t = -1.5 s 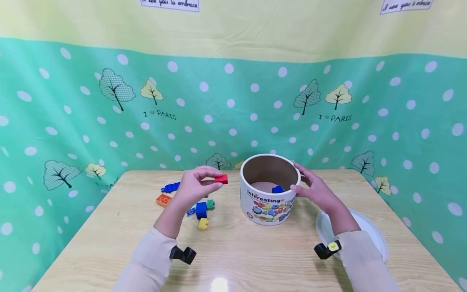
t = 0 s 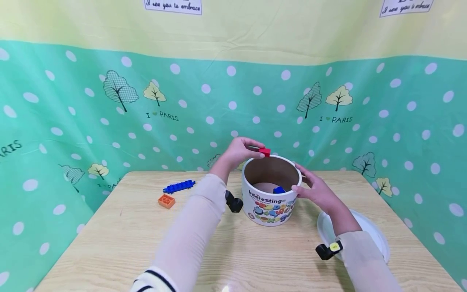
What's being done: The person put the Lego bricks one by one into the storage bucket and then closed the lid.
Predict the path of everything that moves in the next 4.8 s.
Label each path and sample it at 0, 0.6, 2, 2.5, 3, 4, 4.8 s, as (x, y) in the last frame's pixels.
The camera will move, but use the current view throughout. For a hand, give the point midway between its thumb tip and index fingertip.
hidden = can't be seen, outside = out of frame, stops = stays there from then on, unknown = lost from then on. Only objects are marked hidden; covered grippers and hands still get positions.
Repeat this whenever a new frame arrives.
red brick: (265, 152) (269, 173) (265, 182) stops
left hand: (262, 152) (264, 152) (194, 185) (166, 194) (158, 200) (160, 199) (167, 200)

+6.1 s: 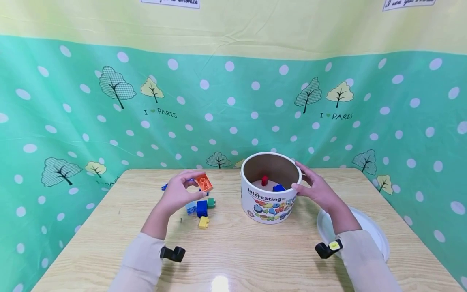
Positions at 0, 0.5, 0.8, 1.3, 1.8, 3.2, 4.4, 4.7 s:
orange brick: (204, 183) (217, 175) (226, 171) (240, 162) (251, 152) (264, 157) hidden hidden
left hand: (202, 184) (214, 176) (224, 171) (238, 162) (250, 152) (261, 153) (227, 168) (215, 176)

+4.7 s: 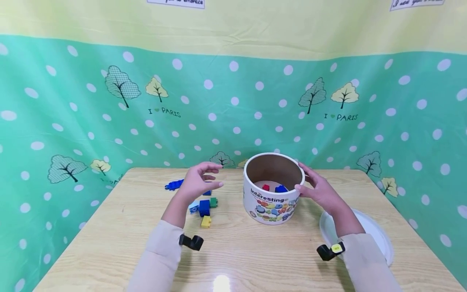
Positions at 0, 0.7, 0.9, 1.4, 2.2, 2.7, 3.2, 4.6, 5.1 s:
light blue brick: (194, 208) (194, 208) (194, 208) (193, 206) (191, 206) (193, 200) (201, 193) (228, 171) (248, 163)
left hand: (219, 176) (192, 191) (190, 196) (189, 206) (187, 208) (190, 203) (197, 195) (225, 173) (246, 164)

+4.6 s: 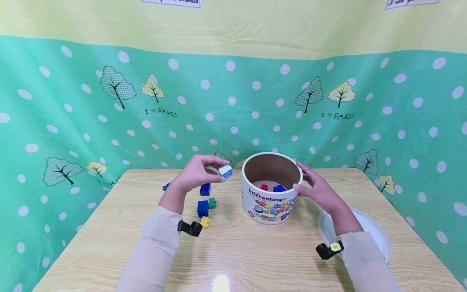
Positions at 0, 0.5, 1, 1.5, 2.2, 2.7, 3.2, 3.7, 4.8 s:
light blue brick: (225, 171) (245, 163) (260, 156) (266, 150) (270, 186) stops
left hand: (223, 173) (244, 164) (259, 157) (265, 151) (262, 150) (245, 158) (229, 166) (208, 185) (192, 205)

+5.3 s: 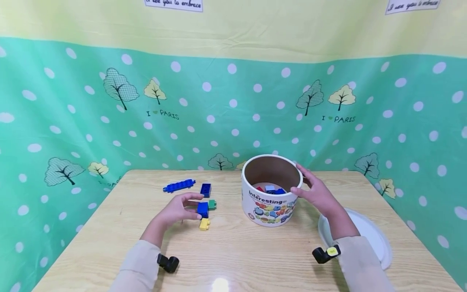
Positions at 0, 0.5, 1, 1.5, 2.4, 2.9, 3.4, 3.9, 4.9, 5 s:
blue square brick: (203, 209) (203, 210) (201, 204) (207, 195) (227, 177) (241, 166) (255, 155) (261, 153) (266, 184) (266, 184)
left hand: (198, 208) (199, 212) (198, 205) (204, 196) (223, 178) (237, 166) (253, 154) (258, 151) (252, 155) (248, 157)

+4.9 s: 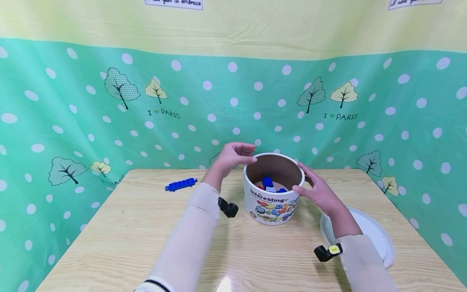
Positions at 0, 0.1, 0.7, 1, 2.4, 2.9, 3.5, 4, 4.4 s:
yellow brick: (206, 222) (206, 222) (206, 222) (206, 222) (206, 222) (206, 222) (206, 221) (208, 209) (213, 195)
left hand: (253, 154) (250, 156) (229, 171) (220, 180) (202, 219) (202, 224) (203, 224) (205, 211) (211, 197)

